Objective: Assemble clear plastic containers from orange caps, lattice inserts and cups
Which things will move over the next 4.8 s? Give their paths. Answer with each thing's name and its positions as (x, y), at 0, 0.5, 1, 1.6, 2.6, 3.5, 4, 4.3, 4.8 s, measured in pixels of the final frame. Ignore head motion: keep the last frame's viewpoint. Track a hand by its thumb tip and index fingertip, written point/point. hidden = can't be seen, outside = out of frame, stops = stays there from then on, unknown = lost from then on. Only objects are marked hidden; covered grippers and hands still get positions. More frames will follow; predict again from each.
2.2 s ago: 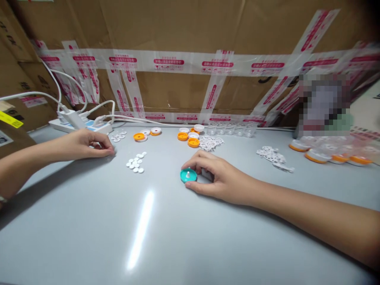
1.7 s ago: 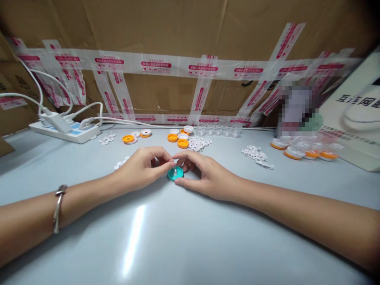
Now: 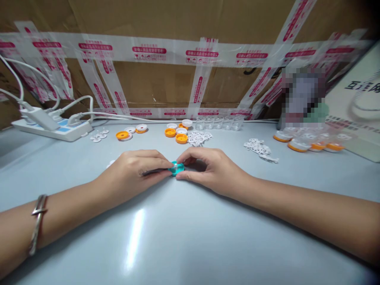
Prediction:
teal round cap: (177, 169) (177, 168) (177, 168) (174, 169) (175, 170) (174, 174) stops
tiny white center gear: (176, 166) (176, 166) (176, 167) (174, 167) (175, 168) hidden hidden hidden (172, 175)
small white gear: hidden hidden hidden hidden (125, 157) (169, 171) (169, 176) stops
left hand: (169, 171)/(177, 174) (168, 170)/(177, 174) (167, 172)/(174, 174) (106, 144)/(110, 145) (123, 157)/(124, 159) (169, 171)/(167, 178) (161, 176)/(173, 181) (160, 181)/(170, 185) (160, 183)/(172, 186)
right hand: (177, 176)/(176, 169) (177, 176)/(177, 171) (177, 176)/(180, 177) (177, 177)/(176, 168) (178, 176)/(174, 168) (177, 183)/(172, 165) (177, 183)/(173, 164) (177, 184)/(173, 166) (176, 185)/(172, 168)

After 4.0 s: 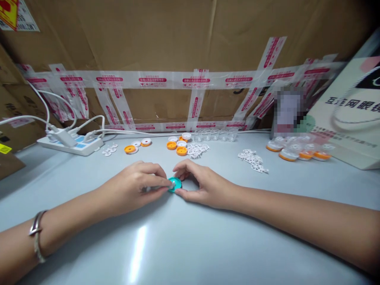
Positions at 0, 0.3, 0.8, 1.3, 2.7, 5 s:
left hand: (165, 186)/(175, 190) (165, 190)/(173, 194) (164, 192)/(174, 195) (133, 174)/(136, 175) (174, 191)/(173, 177) unknown
right hand: (179, 192)/(175, 176) (178, 193)/(175, 177) (178, 193)/(174, 179) (174, 198)/(170, 186) (179, 183)/(174, 181) (184, 191)/(176, 190)

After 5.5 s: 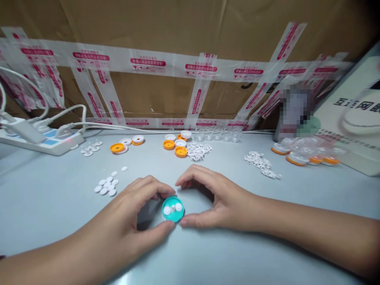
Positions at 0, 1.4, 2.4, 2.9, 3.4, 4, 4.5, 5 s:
teal round cap: (173, 210) (195, 196) (205, 224) (206, 226) (209, 222) (213, 226) (197, 228) (185, 221)
white round cap insert: hidden hidden (193, 220) (202, 222) (207, 221) (212, 227) (196, 226) (183, 216)
left hand: (170, 218)/(174, 203) (177, 141)/(175, 137) (189, 216)/(199, 197) (196, 226)/(200, 208) (216, 238)/(204, 208) (216, 243)/(206, 219) (199, 243)/(197, 222) (181, 230)/(189, 209)
right hand: (181, 226)/(177, 190) (199, 215)/(186, 181) (210, 251)/(189, 203) (208, 254)/(187, 206) (205, 241)/(194, 197) (206, 245)/(205, 206) (202, 244)/(201, 204) (295, 185)/(301, 177)

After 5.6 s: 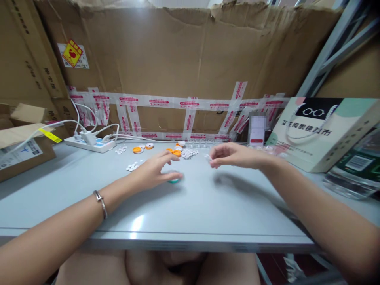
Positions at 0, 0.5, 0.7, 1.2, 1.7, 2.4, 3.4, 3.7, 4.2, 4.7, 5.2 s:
white lattice holder with stem: (208, 158) (167, 150) (164, 152) (161, 149) (163, 153) (166, 157) (174, 162) (174, 162) (176, 162) (176, 163) (172, 160)
white lattice insert: hidden hidden hidden hidden (191, 156) (188, 152) (177, 162) (177, 161) (178, 162) (178, 163) (173, 160)
left hand: (182, 175)/(181, 165) (169, 145)/(165, 149) (168, 145)/(163, 148) (168, 152)/(165, 146) (169, 157)/(167, 153) (169, 160)/(172, 160) (174, 168)/(173, 162) (174, 167)/(173, 160) (175, 168)/(174, 161) (175, 169)/(175, 162) (176, 164)/(178, 161)
right hand: (211, 167)/(213, 166) (176, 154)/(175, 154) (187, 158)/(182, 153) (189, 159)/(187, 159) (188, 157)/(191, 158) (186, 153)/(187, 150) (176, 166)/(174, 159) (176, 166)/(175, 160) (177, 167)/(176, 154) (179, 170)/(179, 154) (177, 162)/(179, 154)

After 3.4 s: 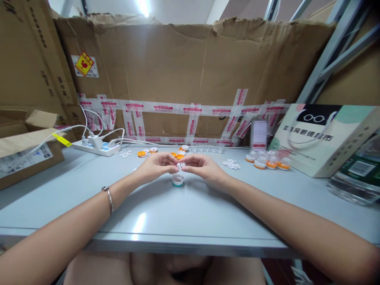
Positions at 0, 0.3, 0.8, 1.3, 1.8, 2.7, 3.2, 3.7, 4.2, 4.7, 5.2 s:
white lattice holder with stem: (179, 166) (180, 166) (181, 166) (182, 167) (178, 164) (178, 164) (179, 161) (182, 163) (181, 162) (180, 155) (162, 191)
white lattice insert: (182, 165) (183, 165) (183, 166) (184, 167) (179, 164) (180, 163) (181, 161) (184, 162) (183, 161) (182, 155) (164, 190)
left hand: (179, 171)/(178, 166) (179, 171)/(179, 164) (180, 172)/(179, 165) (181, 172)/(180, 166) (182, 168)/(184, 165) (182, 167)/(182, 164) (181, 165)/(180, 161) (180, 167)/(182, 163) (179, 163)/(179, 162) (175, 158)/(175, 159) (155, 197)/(158, 197)
right hand: (182, 169)/(179, 163) (182, 170)/(180, 164) (182, 171)/(181, 158) (184, 173)/(184, 158) (183, 166)/(185, 158) (183, 165)/(187, 157) (183, 166)/(183, 157) (183, 162)/(189, 156) (185, 159)/(184, 159) (196, 144)/(194, 155) (194, 164)/(193, 164)

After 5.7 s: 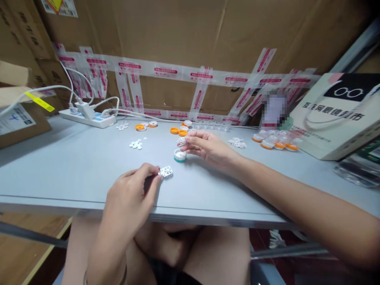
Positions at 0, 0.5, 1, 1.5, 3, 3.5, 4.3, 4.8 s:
teal round cap: (180, 158) hidden hidden hidden hidden hidden (167, 172) (172, 169)
white round cap insert: (180, 154) (180, 154) (180, 154) (180, 154) hidden hidden (167, 166) (172, 165)
white lattice holder with stem: (165, 172) (168, 174) (165, 174) (165, 175) (163, 170) (173, 152) (174, 153) (173, 156)
white lattice insert: (167, 171) (170, 174) (166, 176) (166, 177) (165, 171) (175, 150) (176, 152) (174, 155)
white lattice insert: (181, 142) (176, 159) (167, 173) (166, 175) (165, 168) (175, 149) (176, 150) (174, 154)
left hand: (159, 176)/(161, 173) (161, 178)/(162, 175) (160, 179)/(161, 178) (160, 178)/(162, 180) (158, 175)/(160, 176) (162, 176)/(160, 170) (166, 177)/(161, 166) (172, 170)/(167, 170)
right hand: (184, 136)/(186, 140) (177, 158)/(174, 155) (167, 177)/(168, 172) (168, 176)/(165, 174) (169, 173)/(166, 157) (176, 152)/(174, 146) (174, 153)/(170, 150) (173, 157)/(174, 154)

